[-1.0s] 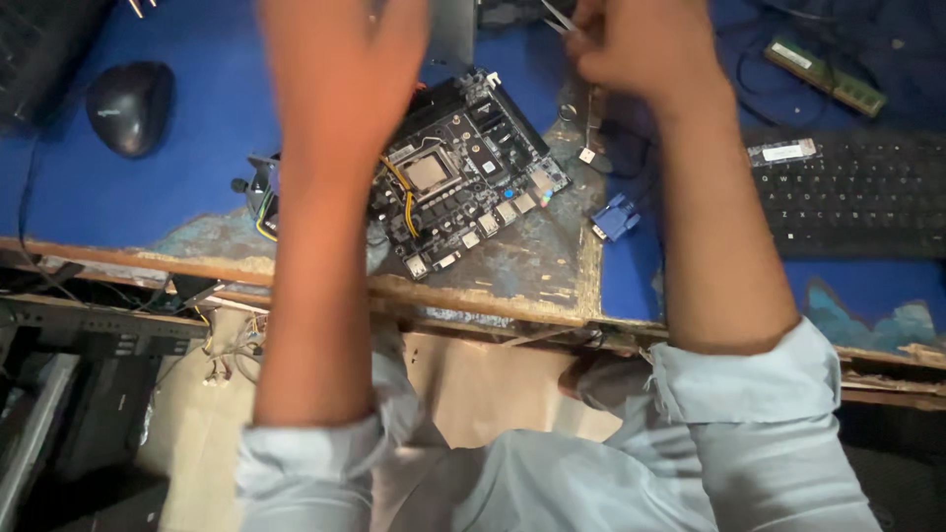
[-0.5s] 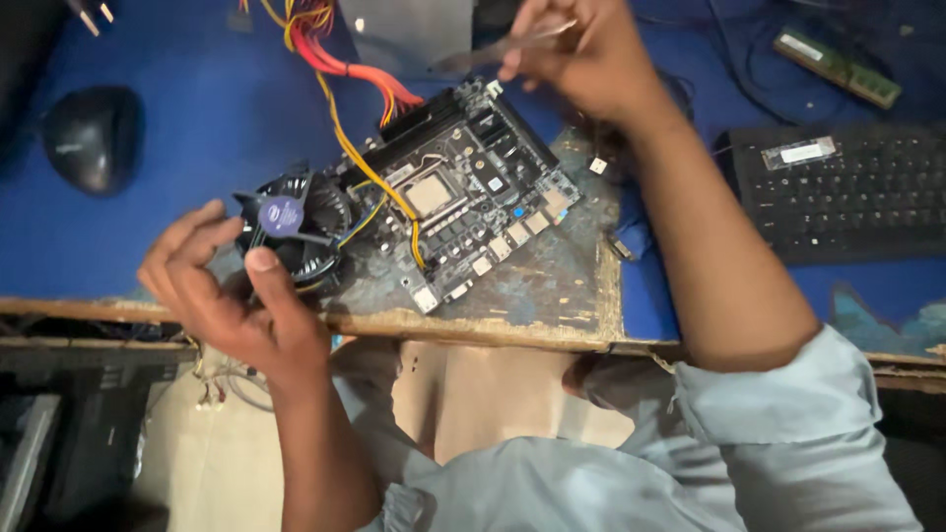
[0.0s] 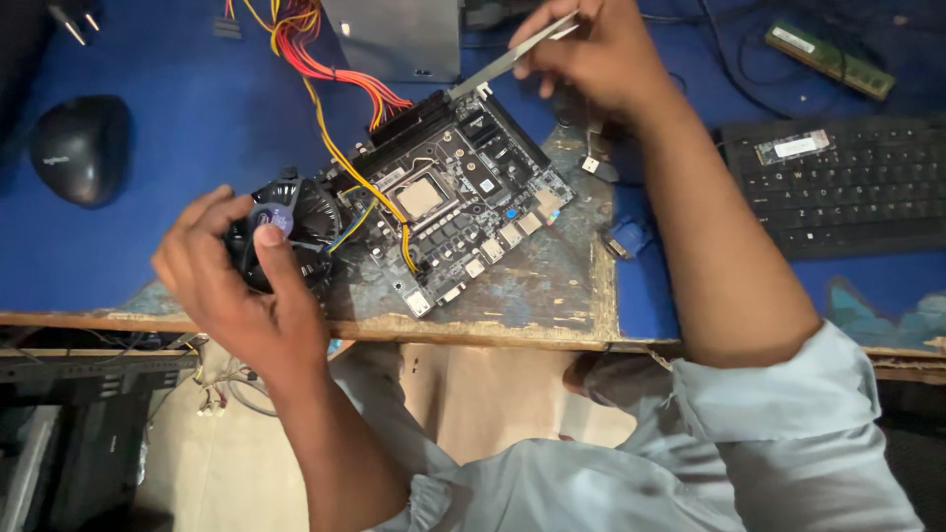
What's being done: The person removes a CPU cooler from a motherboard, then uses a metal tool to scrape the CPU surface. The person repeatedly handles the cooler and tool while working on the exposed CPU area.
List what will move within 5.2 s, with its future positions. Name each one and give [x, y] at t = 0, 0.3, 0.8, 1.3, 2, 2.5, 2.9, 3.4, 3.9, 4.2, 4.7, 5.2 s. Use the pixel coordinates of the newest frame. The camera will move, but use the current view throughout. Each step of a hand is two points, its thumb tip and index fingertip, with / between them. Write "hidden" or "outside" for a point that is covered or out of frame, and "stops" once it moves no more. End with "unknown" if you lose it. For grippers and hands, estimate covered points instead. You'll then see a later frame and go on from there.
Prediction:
metal tweezers: [514, 55] [514, 53] [527, 45] [531, 44] [535, 41] [532, 56] [546, 34] [540, 47] [547, 32] [558, 11] [553, 63] [553, 221]
black CPU cooler fan: [285, 233] [291, 226] [295, 225] [285, 229] [278, 233] [271, 238] [248, 247] [259, 245] [271, 241] [283, 230] [274, 260] [293, 355]
left hand: [265, 222]/[248, 211] [277, 218]/[254, 199] [282, 213]/[262, 204] [285, 215]/[261, 207] [283, 219]/[258, 206] [285, 219]/[255, 198] [281, 222]/[247, 203] [289, 220]/[255, 199] [293, 219]/[262, 198] [294, 214]/[269, 203] [299, 226]/[243, 205] [312, 292]/[244, 272]
right hand: [539, 50]/[525, 39] [541, 49]/[524, 37] [547, 45]/[534, 33] [552, 48]/[534, 34] [552, 52]/[536, 36] [555, 55]/[539, 39] [558, 44]/[546, 28] [563, 47]/[546, 34] [570, 36]/[552, 23] [585, 5]/[574, 4] outside [557, 300]/[573, 289]

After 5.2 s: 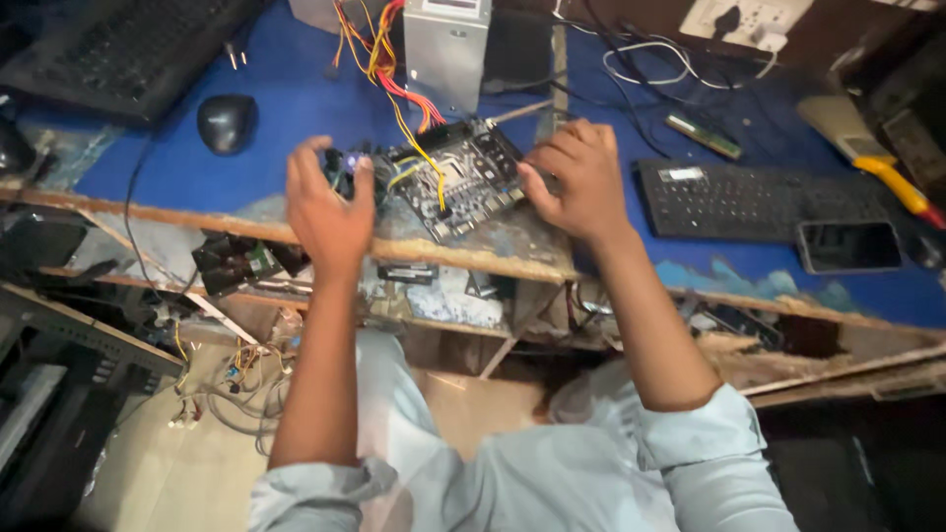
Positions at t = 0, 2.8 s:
left hand: [363, 163]/[323, 140] [337, 236]/[308, 172]
right hand: [523, 170]/[533, 162] [567, 224]/[585, 180]

